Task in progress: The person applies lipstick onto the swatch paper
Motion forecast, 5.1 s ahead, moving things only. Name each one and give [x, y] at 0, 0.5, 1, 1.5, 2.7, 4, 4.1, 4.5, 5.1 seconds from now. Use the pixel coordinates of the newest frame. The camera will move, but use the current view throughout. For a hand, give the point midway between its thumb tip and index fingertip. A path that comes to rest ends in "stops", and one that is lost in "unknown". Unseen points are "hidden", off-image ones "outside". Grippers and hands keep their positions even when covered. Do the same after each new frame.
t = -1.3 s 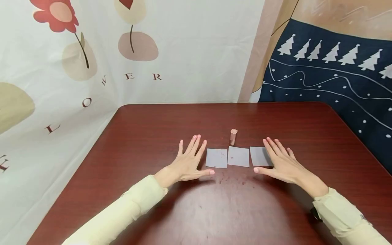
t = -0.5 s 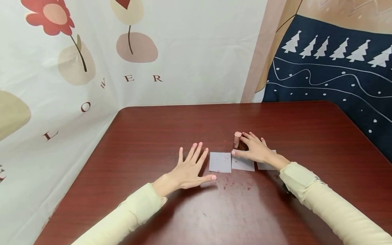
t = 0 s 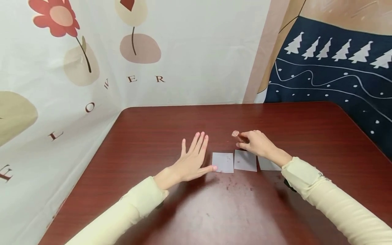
rose-gold lipstick tube: [243, 140] [247, 148] [251, 143] [268, 137] [242, 135] [243, 139] stops
rose-gold lipstick cap: [238, 135] [241, 147] [225, 142] [208, 138] stops
left hand: [208, 151] [233, 149] [217, 143] [204, 139] [237, 130] [239, 133] [239, 133] [238, 134] [240, 137]
right hand: [235, 146] [239, 152] [251, 149] [261, 146] [238, 140] [241, 142] stops

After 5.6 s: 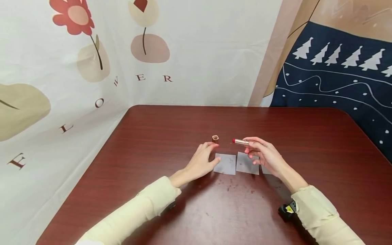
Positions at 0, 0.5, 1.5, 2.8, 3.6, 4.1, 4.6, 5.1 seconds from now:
rose-gold lipstick tube: [243, 142] [236, 152] [235, 151] [235, 153] stops
left hand: [215, 153] [214, 161] [215, 161] unknown
right hand: [241, 141] [230, 153] [227, 152] [227, 154] [228, 156] stops

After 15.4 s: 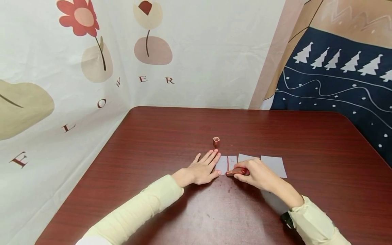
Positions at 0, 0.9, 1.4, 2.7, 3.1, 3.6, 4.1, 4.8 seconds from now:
rose-gold lipstick tube: [237, 171] [252, 169] [263, 155] [259, 155] stops
right hand: [229, 174] [243, 171] [257, 155] [253, 157] [253, 157] [253, 158] stops

